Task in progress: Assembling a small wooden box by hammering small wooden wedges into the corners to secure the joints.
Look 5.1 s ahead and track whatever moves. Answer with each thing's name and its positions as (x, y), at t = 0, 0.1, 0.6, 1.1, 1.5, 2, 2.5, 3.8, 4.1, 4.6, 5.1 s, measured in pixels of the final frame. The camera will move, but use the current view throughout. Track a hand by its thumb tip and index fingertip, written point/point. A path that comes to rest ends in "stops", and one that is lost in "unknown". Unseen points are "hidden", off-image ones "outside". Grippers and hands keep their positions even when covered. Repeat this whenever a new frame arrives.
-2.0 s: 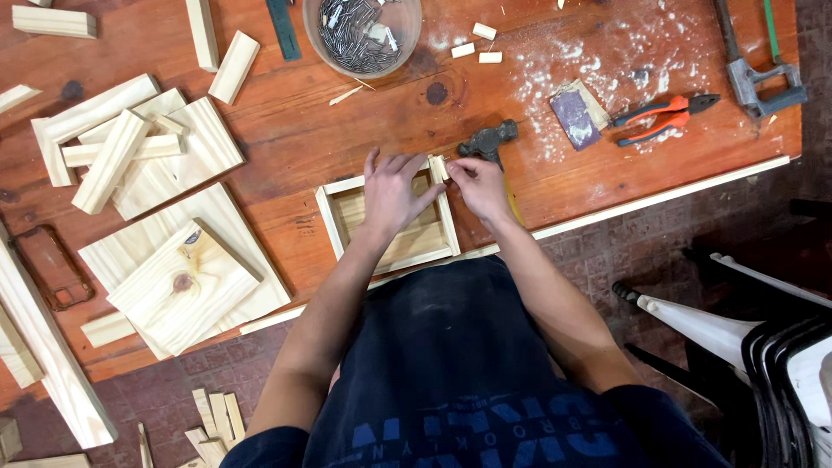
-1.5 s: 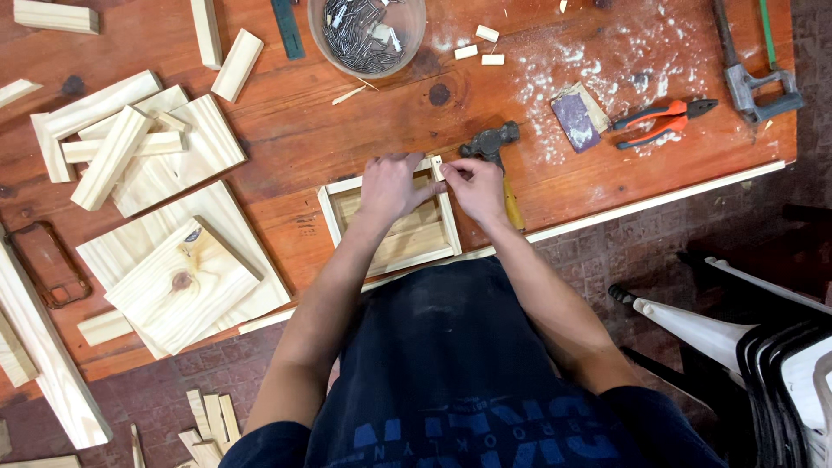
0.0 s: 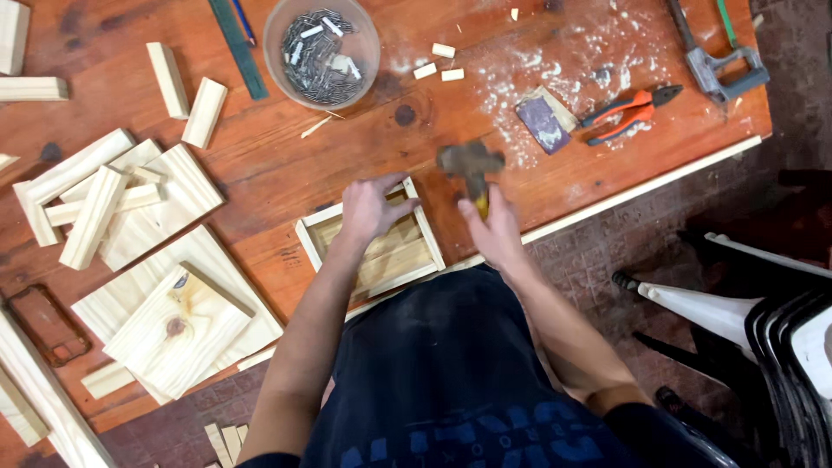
yellow-handled hammer: (476, 182) (458, 207) (443, 206) (432, 209) (437, 208) (433, 211) (492, 218) (433, 224) (429, 223) (457, 211) (452, 185)
left hand: (413, 203)/(406, 176) (413, 204)/(406, 178) (413, 204)/(407, 179) (414, 203)/(404, 181) (413, 205)/(406, 182) (415, 207)/(406, 180) (415, 206)/(407, 180) (413, 208)/(407, 186) (412, 209)/(407, 182) (414, 205)/(406, 180) (396, 209)/(382, 179)
right hand: (460, 204)/(471, 196) (446, 222)/(464, 213) (434, 219)/(453, 195) (429, 224)/(443, 203) (430, 220)/(449, 198) (429, 227)/(444, 202) (466, 251)/(475, 224) (434, 252)/(445, 260) (434, 255)/(444, 264) (442, 246)/(452, 264) (434, 209)/(434, 201)

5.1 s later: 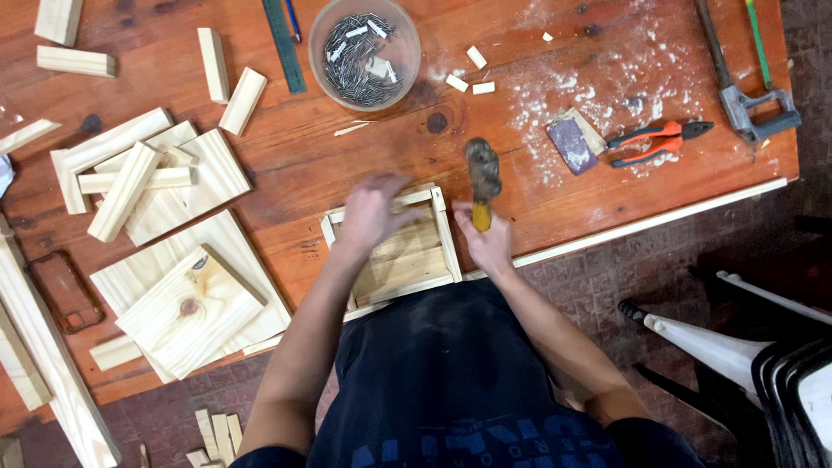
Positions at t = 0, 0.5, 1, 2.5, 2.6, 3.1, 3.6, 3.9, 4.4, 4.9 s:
small wooden box: (391, 248) (390, 247) (328, 274) (159, 331) (141, 339) (143, 335) (130, 337) (130, 334) (111, 342) (109, 342)
yellow-handled hammer: (481, 194) (463, 178) (382, 207) (217, 237) (187, 244) (212, 258) (188, 319) (195, 314) (216, 288) (174, 258)
small wooden wedge: (438, 199) (436, 196) (369, 220) (201, 264) (179, 272) (178, 276) (170, 280) (170, 280) (148, 288) (152, 289)
left hand: (423, 211)/(413, 180) (355, 247)/(335, 242) (281, 277)/(265, 266) (94, 340)/(90, 335) (81, 347)/(85, 348) (85, 338)/(38, 311) (174, 299)/(165, 268) (172, 296)/(166, 266) (153, 307)/(151, 270) (148, 286)/(152, 285)
right hand: (459, 216)/(460, 207) (436, 207)/(440, 196) (351, 240)/(363, 235) (197, 285)/(217, 266) (163, 296)/(185, 273) (179, 296)/(199, 278) (178, 355)/(192, 352) (191, 338)/(205, 334) (206, 322)/(215, 324) (163, 293)/(177, 285)

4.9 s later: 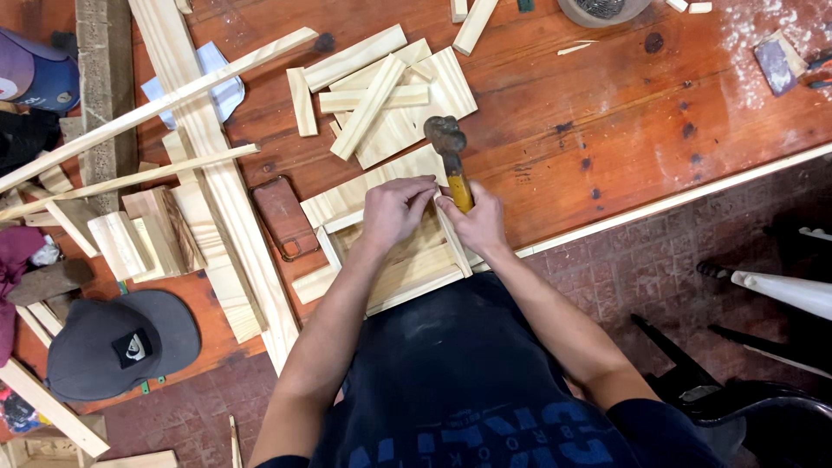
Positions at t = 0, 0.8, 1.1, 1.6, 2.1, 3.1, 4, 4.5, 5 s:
yellow-handled hammer: (452, 164) (451, 165) (458, 163) (476, 221) (461, 225) (465, 225) (484, 184) (467, 178) (466, 181)
small wooden wedge: (435, 194) (436, 192) (436, 191) (438, 189) hidden hidden (444, 204) stops
left hand: (433, 190)/(439, 189) (433, 207)/(436, 178) (438, 208)/(435, 178) (438, 207)/(435, 179) (437, 211)/(434, 180) (443, 214)/(438, 188) (437, 205)/(445, 194) (442, 199)/(447, 198) (444, 199)/(447, 196)
right hand: (440, 199)/(449, 192) (439, 199)/(451, 192) (443, 199)/(459, 199) (471, 245)/(482, 245) (470, 249)/(481, 247) (471, 251)/(481, 245) (462, 216)/(471, 219) (449, 210)/(456, 201) (447, 210)/(458, 206)

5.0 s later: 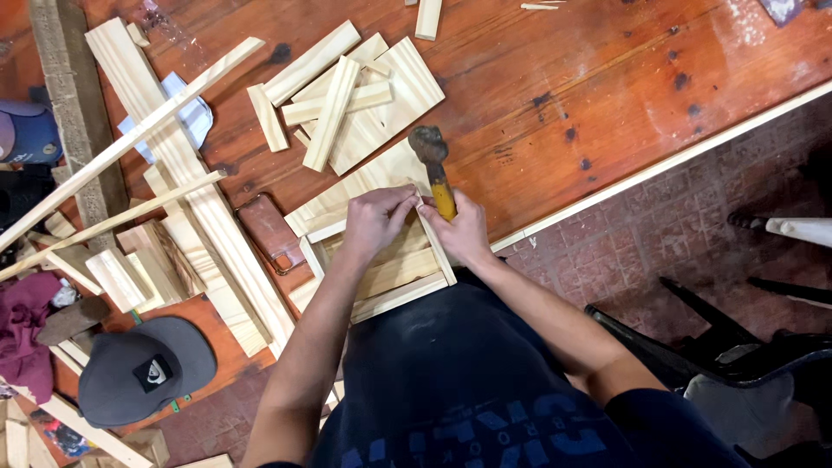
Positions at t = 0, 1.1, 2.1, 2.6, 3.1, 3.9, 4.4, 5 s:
small wooden box: (378, 257) (376, 255) (372, 262) (374, 256) (372, 258) (376, 255) (388, 237) (562, 165)
yellow-handled hammer: (437, 174) (469, 234) (452, 174) (441, 162) (441, 166) (451, 197) (473, 181) (672, 98)
small wooden wedge: (420, 203) (419, 197) (417, 205) (419, 201) (417, 202) (422, 200) (440, 183) (617, 103)
left hand: (414, 197)/(418, 194) (420, 214)/(414, 186) (411, 206)/(419, 195) (420, 197)/(423, 191) (416, 198)/(420, 189) (333, 267)/(315, 260) (339, 248)/(325, 240) (511, 177)/(490, 178)
right hand: (421, 207)/(432, 201) (454, 251)/(476, 263) (431, 209)/(444, 209) (428, 202)/(437, 195) (424, 201)/(431, 197) (432, 230)/(438, 220) (452, 217)/(459, 210) (644, 132)/(647, 137)

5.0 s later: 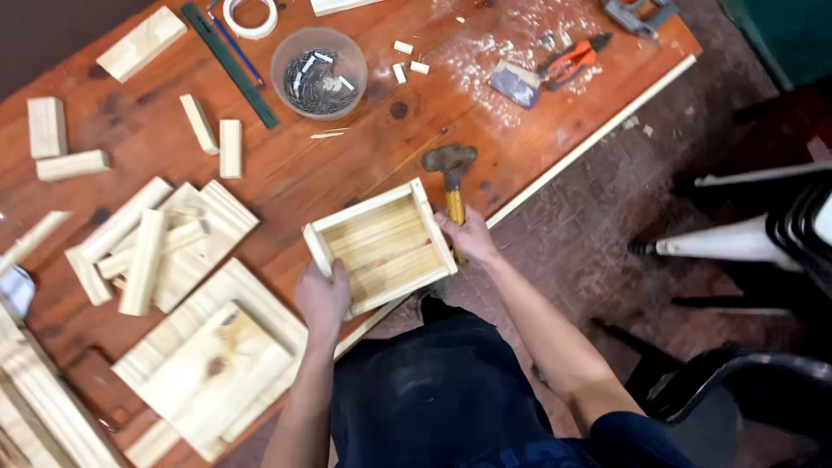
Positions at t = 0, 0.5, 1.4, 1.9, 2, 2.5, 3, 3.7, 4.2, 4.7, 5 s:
small wooden box: (380, 247) (448, 177) (455, 167) (444, 184) (445, 184) (446, 184) (446, 185) (444, 187) (448, 177) stops
yellow-handled hammer: (452, 183) (496, 107) (529, 107) (510, 116) (516, 110) (506, 120) (512, 120) (508, 125) (519, 109) (501, 124) (501, 117)
small wooden wedge: (419, 191) (470, 122) (471, 125) (466, 137) (467, 137) (457, 146) (442, 180) stops
left hand: (338, 264)/(325, 266) (418, 195)/(399, 202) (438, 152)/(412, 119) (406, 174)/(386, 171) (406, 175)/(385, 173) (405, 175)/(386, 173) (407, 175)/(386, 175) (405, 176)/(382, 173) (409, 179)/(384, 174) (400, 181)/(386, 176) (398, 182)/(387, 178)
right hand: (438, 212)/(446, 216) (487, 137)/(492, 137) (524, 140)/(527, 142) (513, 147)/(517, 143) (510, 143)/(514, 138) (512, 152)/(512, 146) (513, 154)/(518, 148) (511, 159)/(519, 155) (525, 134)/(536, 137) (506, 149)/(518, 131) (507, 135)/(511, 122)

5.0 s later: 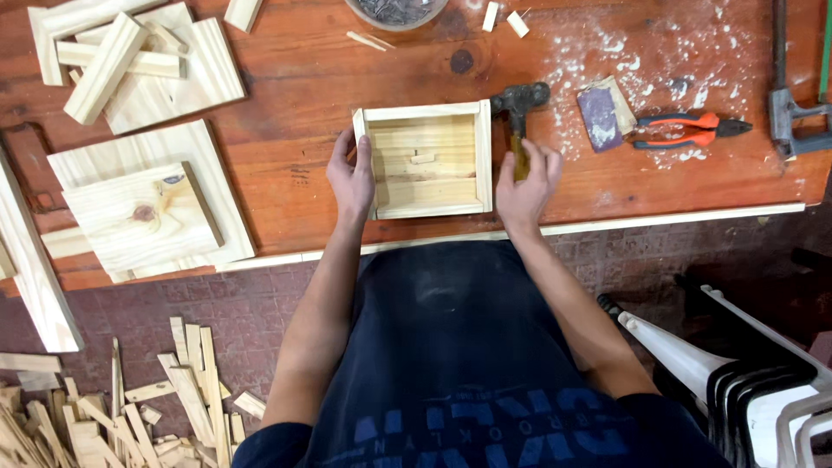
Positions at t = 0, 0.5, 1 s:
left hand: (364, 140)/(357, 126) (323, 166)/(346, 143) (314, 154)/(341, 132)
right hand: (510, 152)/(522, 140) (522, 147)/(501, 154) (530, 139)/(498, 156)

